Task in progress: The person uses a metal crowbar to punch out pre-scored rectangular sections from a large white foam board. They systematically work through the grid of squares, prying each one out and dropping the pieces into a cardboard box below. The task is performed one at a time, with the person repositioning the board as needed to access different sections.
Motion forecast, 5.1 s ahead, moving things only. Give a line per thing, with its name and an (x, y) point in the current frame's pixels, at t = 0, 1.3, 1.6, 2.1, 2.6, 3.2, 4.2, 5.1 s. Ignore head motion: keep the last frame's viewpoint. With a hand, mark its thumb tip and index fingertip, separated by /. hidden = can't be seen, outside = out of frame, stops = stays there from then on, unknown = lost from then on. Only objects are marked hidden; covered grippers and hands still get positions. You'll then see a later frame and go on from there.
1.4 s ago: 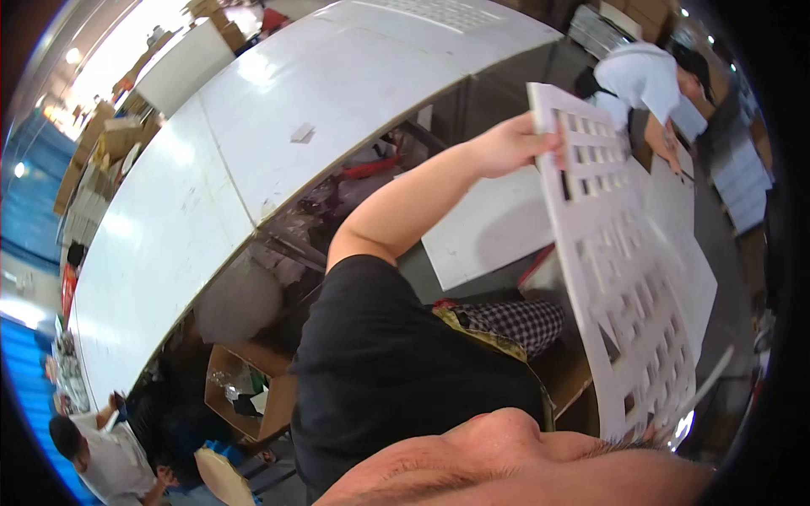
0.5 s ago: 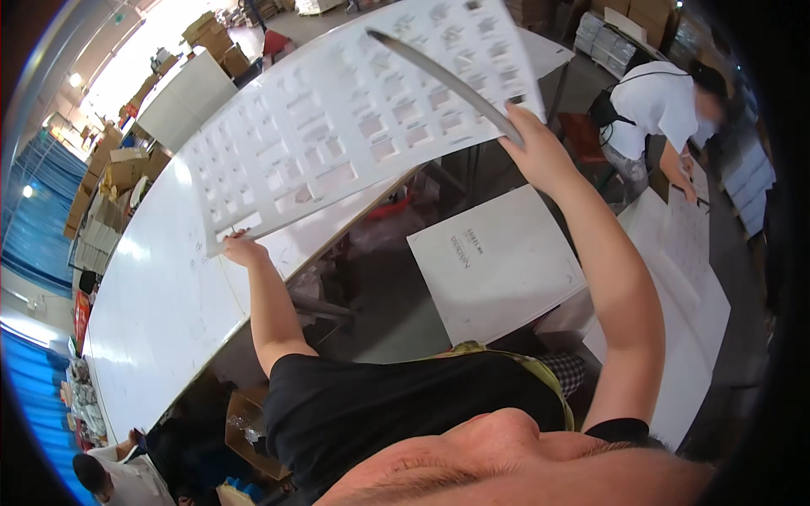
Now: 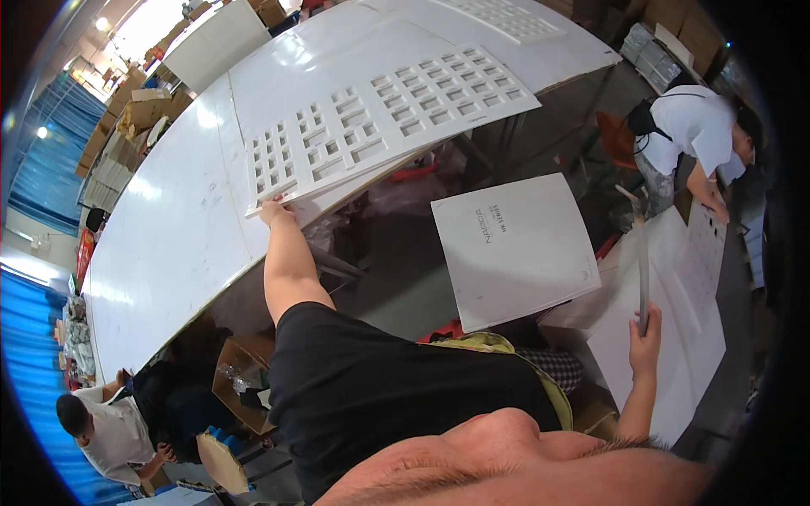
white board with a grid of rectangular holes: (370, 124) (382, 117) (382, 119) (386, 120) (418, 149) (404, 171) (435, 109) (433, 108)
L-shaped metal crowbar: (643, 266) (603, 341) (601, 345) (608, 306) (582, 223) (591, 194) (529, 206) (554, 237)
left hand: (269, 201)/(270, 196) (453, 139)/(443, 117) (454, 135)/(443, 120) (453, 153)/(441, 134) (432, 222)/(431, 194) (354, 229)/(356, 238) (436, 159)/(437, 142) (506, 232)/(524, 197)
right hand: (635, 324)/(644, 303) (582, 389)/(591, 380) (579, 388)/(586, 379) (585, 354)/(589, 353) (578, 214)/(570, 222) (564, 209)/(577, 205) (502, 222)/(515, 219) (531, 237)/(535, 238)

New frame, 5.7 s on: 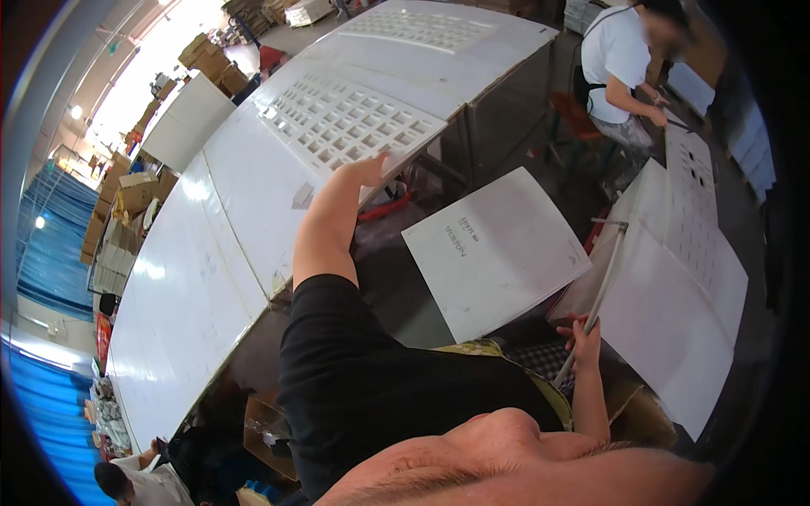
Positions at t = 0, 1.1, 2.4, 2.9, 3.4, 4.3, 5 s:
L-shaped metal crowbar: (601, 297) (587, 384) (617, 396) (620, 393) (617, 395) (623, 347) (503, 228)
left hand: (382, 181)/(389, 151) (532, 264)/(545, 238) (631, 239)/(631, 216) (643, 233)/(633, 215) (645, 235)/(636, 218) (610, 310)/(614, 306) (491, 245)/(492, 226)
right hand: (578, 320)/(582, 318) (556, 403)/(561, 409) (584, 411)/(586, 416) (588, 408)/(588, 414) (584, 410)/(585, 416) (590, 377)/(597, 375) (568, 351)/(574, 341)

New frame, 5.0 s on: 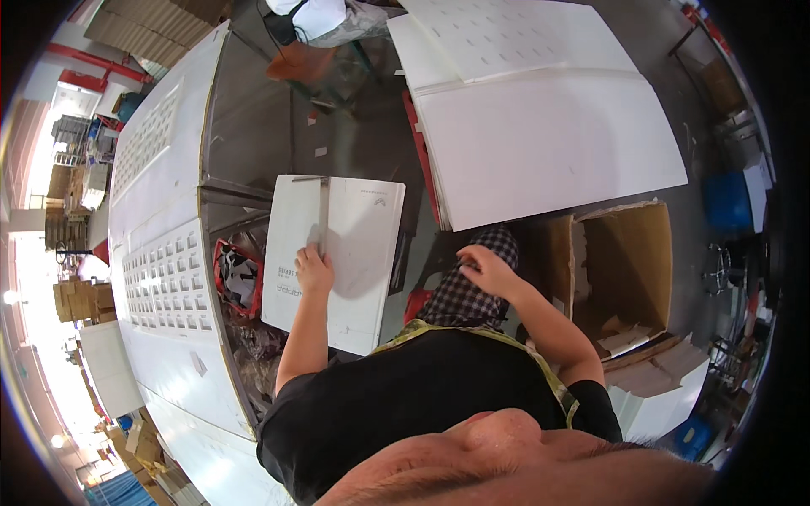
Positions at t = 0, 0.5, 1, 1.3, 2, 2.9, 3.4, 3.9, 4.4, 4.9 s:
pre-scored white board with small printed labels: (551, 145) (553, 142) (554, 147) (555, 142) (554, 151) (565, 161) (581, 161) (562, 148) (518, 90) (533, 100)
left hand: (324, 255)/(310, 242) (435, 124)/(421, 109) (448, 91)/(423, 83) (446, 95)/(424, 82) (447, 102)/(434, 99) (475, 210)/(463, 165) (502, 209)/(509, 194) (496, 186)/(503, 165) (346, 113)/(335, 100) (332, 118)/(329, 106)
right hand: (467, 266)/(466, 252) (526, 197)/(518, 196) (527, 200)/(516, 199) (533, 199)/(522, 196) (540, 211)/(529, 206) (596, 211)/(587, 203) (607, 228)/(602, 221) (636, 203)/(648, 186) (643, 90)/(645, 64) (612, 89)/(615, 65)

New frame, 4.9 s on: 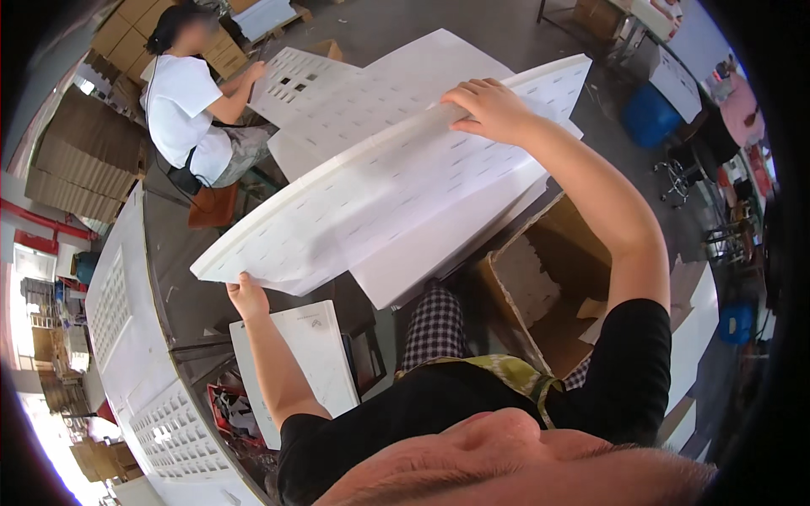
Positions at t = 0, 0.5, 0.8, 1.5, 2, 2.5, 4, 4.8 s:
pre-scored white board with small printed labels: (399, 177) (394, 192) (404, 199) (381, 175) (378, 165) (399, 180) (608, 300) (560, 338)
left hand: (244, 271)/(239, 260) (244, 282)/(237, 267) (258, 281)/(234, 270) (252, 270)/(242, 259) (258, 262)/(242, 253) (248, 265)/(239, 255) (425, 221)/(420, 225) (527, 231)/(505, 231)
right hand: (461, 126)/(454, 100) (609, 78)/(613, 73) (605, 92)/(592, 89) (604, 111)/(601, 118) (599, 122)/(597, 126) (603, 141)/(598, 138) (746, 303)/(748, 310) (634, 420)/(625, 424)

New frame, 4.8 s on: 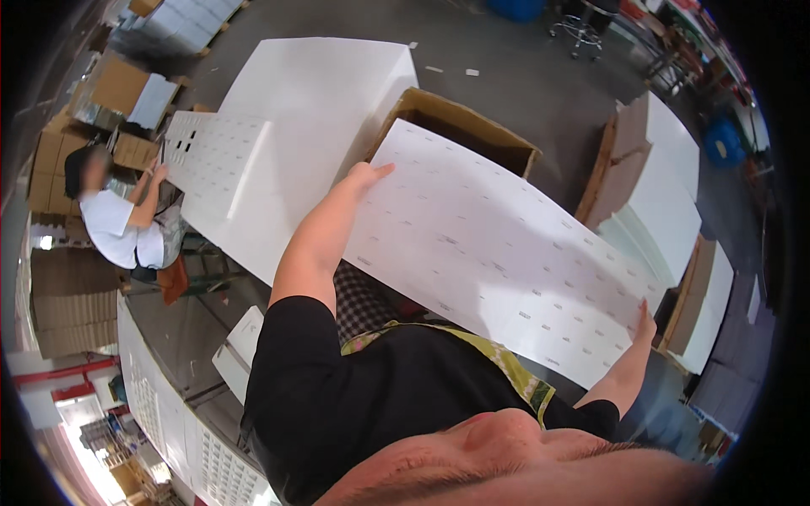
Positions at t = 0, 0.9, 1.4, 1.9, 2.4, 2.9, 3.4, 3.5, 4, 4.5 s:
L-shaped metal crowbar: hidden hidden hidden hidden (254, 361) (374, 218) (518, 243) (516, 243) (521, 234) (563, 264)
pre-scored white board with small printed labels: (496, 250) (467, 243) (476, 240) (462, 229) (463, 237) stops
left hand: (391, 167)/(378, 178) (371, 160)/(349, 157) (365, 151)/(350, 154) (254, 286)/(239, 275) (274, 378)/(267, 382) (375, 298)/(375, 284) (454, 166)/(457, 159) (457, 151)/(459, 146) (475, 147)/(462, 156) (474, 147)/(461, 157)
right hand: (645, 301)/(639, 308) (617, 297)/(609, 303) (616, 277)/(637, 280) (466, 267)/(467, 246) (368, 332)/(351, 325) (379, 317)/(379, 281) (513, 293)/(510, 297) (511, 296)/(510, 301) (517, 279)/(519, 281) (522, 285)/(522, 283)

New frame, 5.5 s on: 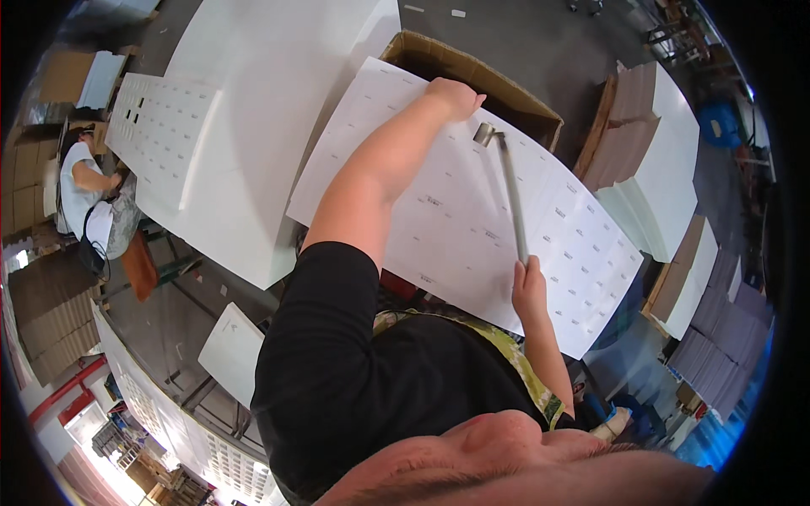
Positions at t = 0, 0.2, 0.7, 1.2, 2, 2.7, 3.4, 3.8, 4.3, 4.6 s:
L-shaped metal crowbar: (516, 209) (550, 218) (534, 216) (535, 215) (534, 220) (531, 217) (538, 216) (530, 219) (521, 218) (515, 214)
left hand: (481, 98)/(462, 109) (480, 101)/(462, 109) (480, 135)/(482, 124) (474, 130)/(484, 121) (473, 125)/(478, 117) (477, 132)/(482, 123) (478, 133)/(484, 129) (472, 130)/(472, 127) (473, 125)/(473, 122) (468, 126)/(477, 123)

